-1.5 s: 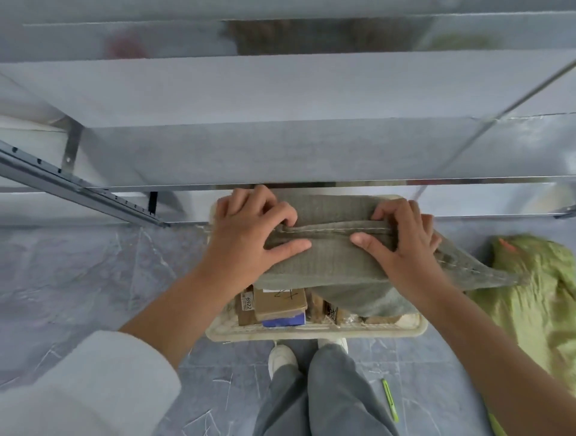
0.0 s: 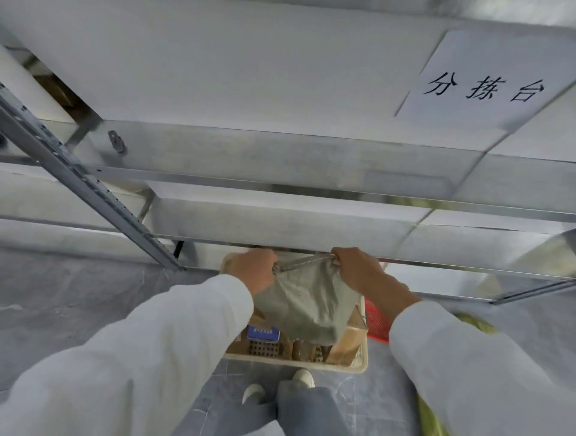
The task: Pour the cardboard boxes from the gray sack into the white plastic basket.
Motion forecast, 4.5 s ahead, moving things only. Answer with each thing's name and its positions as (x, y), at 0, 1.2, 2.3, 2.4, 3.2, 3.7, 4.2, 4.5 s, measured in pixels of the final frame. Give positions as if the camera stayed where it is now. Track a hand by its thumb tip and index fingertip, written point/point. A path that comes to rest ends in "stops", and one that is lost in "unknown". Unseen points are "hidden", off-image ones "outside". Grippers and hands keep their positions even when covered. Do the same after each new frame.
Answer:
gray woven sack: (308, 297) (296, 270) (292, 242) (289, 254) (243, 241) (249, 271) (278, 333) (304, 428)
left hand: (271, 267)/(271, 271) (268, 249)/(277, 251) (257, 207)/(247, 209) (251, 214)/(245, 216) (182, 202)/(164, 204) (183, 224)/(163, 231) (191, 286)/(173, 294) (209, 355)/(179, 392)
right hand: (345, 259)/(336, 263) (347, 229)/(334, 227) (319, 185)/(331, 183) (313, 200)/(327, 198) (290, 189)/(317, 202) (293, 201)/(317, 211) (339, 259)/(362, 279) (360, 367)/(382, 376)

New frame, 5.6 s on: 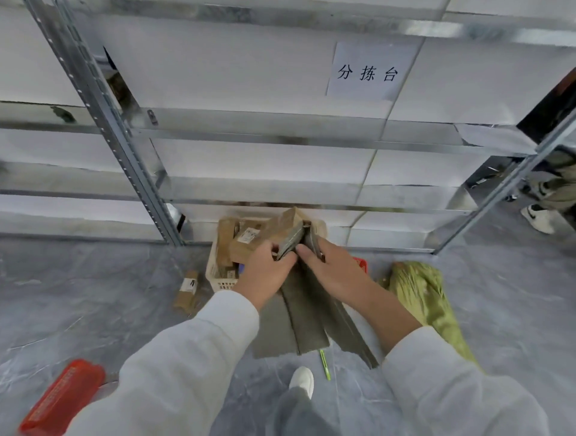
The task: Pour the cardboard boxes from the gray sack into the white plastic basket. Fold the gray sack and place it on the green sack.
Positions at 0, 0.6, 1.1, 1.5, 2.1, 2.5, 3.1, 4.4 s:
gray woven sack: (304, 306) (374, 357) outside outside (558, 226) (561, 218) (433, 323) outside
left hand: (294, 249)/(290, 249) (402, 262)/(390, 266) (546, 333)/(554, 330) outside (569, 180)/(565, 179) (560, 228)/(561, 222) (479, 397)/(478, 385) (538, 307)/(508, 292)
right hand: (296, 244)/(293, 239) (430, 315)/(404, 292) outside outside outside/(569, 196) (575, 231)/(562, 227) (492, 395)/(478, 383) (515, 298)/(494, 274)

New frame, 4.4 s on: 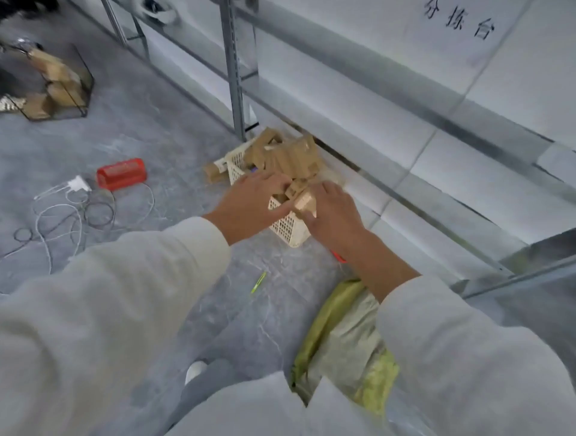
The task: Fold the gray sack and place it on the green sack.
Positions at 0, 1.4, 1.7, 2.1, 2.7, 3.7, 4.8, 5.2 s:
small narrow cardboard box with white label: (216, 170) (216, 170) (216, 170) (216, 170) (222, 165) (222, 98) (245, 147) (244, 142)
left hand: (292, 203)/(290, 186) (104, 10)/(108, 2) (145, 23)/(150, 19) (179, 71)/(183, 72) (214, 165)/(216, 165) (216, 100)/(221, 98) (238, 147)/(241, 146) (237, 144)/(234, 147)
right hand: (304, 208)/(311, 185) (133, 23)/(139, 19) (160, 32)/(169, 31) (193, 78)/(201, 78) (218, 167)/(222, 172) (216, 100)/(226, 102) (244, 156)/(247, 157) (245, 152)/(244, 154)

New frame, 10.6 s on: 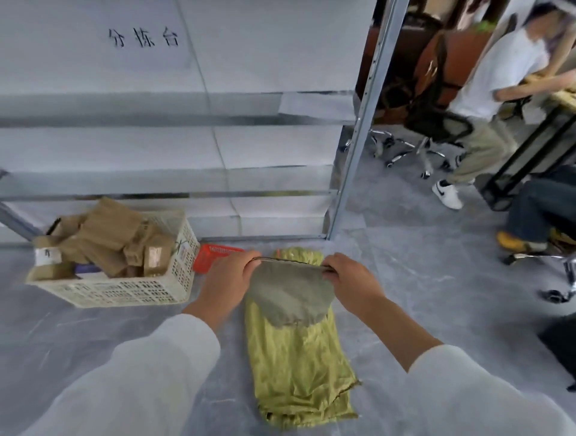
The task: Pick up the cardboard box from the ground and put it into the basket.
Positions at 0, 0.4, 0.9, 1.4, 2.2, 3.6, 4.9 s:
gray woven sack: (290, 289) (281, 293) (237, 257) (204, 236) (191, 247) (214, 246) (216, 247)
left hand: (258, 259)/(261, 253) (210, 250)/(230, 247) (198, 177)/(190, 144) (169, 165)/(165, 162) (191, 191)/(181, 169) (208, 187)/(199, 196) (200, 194)/(195, 180)
right hand: (329, 270)/(322, 273) (333, 246)/(306, 252) (250, 182)/(231, 182) (169, 136)/(172, 144) (179, 161)/(178, 165) (183, 149)/(202, 176) (207, 173)/(208, 185)

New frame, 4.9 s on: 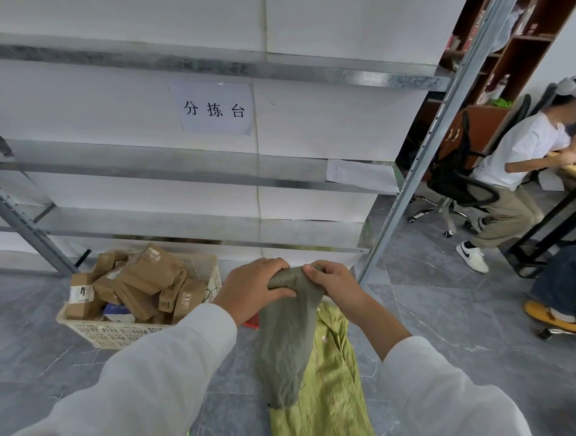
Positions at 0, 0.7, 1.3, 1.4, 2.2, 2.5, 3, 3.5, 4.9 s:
gray woven sack: (288, 328) (297, 344) (275, 336) (277, 339) (270, 332) (277, 317) (269, 322) (281, 332) (280, 345)
left hand: (299, 289)/(290, 271) (311, 293)/(296, 282) (280, 270)/(275, 271) (280, 269)/(275, 272) (269, 271)/(274, 253) (259, 265)/(263, 250) (273, 266)/(263, 248) (266, 277)/(262, 260) (287, 303)/(258, 251)
right hand: (302, 266)/(304, 279) (301, 245)/(313, 270) (290, 275)/(292, 267) (293, 273)/(294, 267) (293, 286)/(294, 254) (296, 280)/(297, 245) (297, 268)/(302, 266) (289, 279)/(293, 261) (301, 266)/(296, 270)

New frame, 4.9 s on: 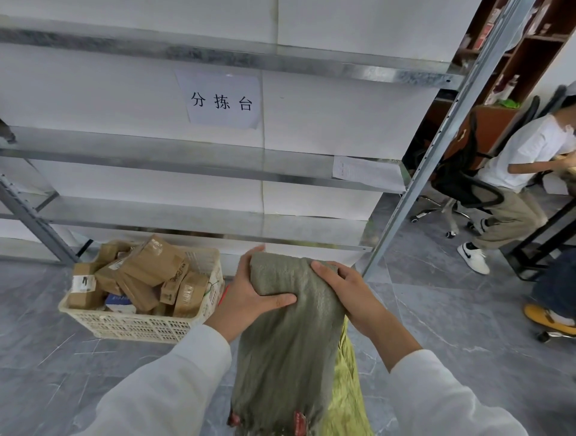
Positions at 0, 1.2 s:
gray woven sack: (288, 342) (312, 326)
left hand: (296, 299)/(268, 246) (286, 301)/(270, 267)
right hand: (311, 263)/(305, 267) (303, 303)/(305, 280)

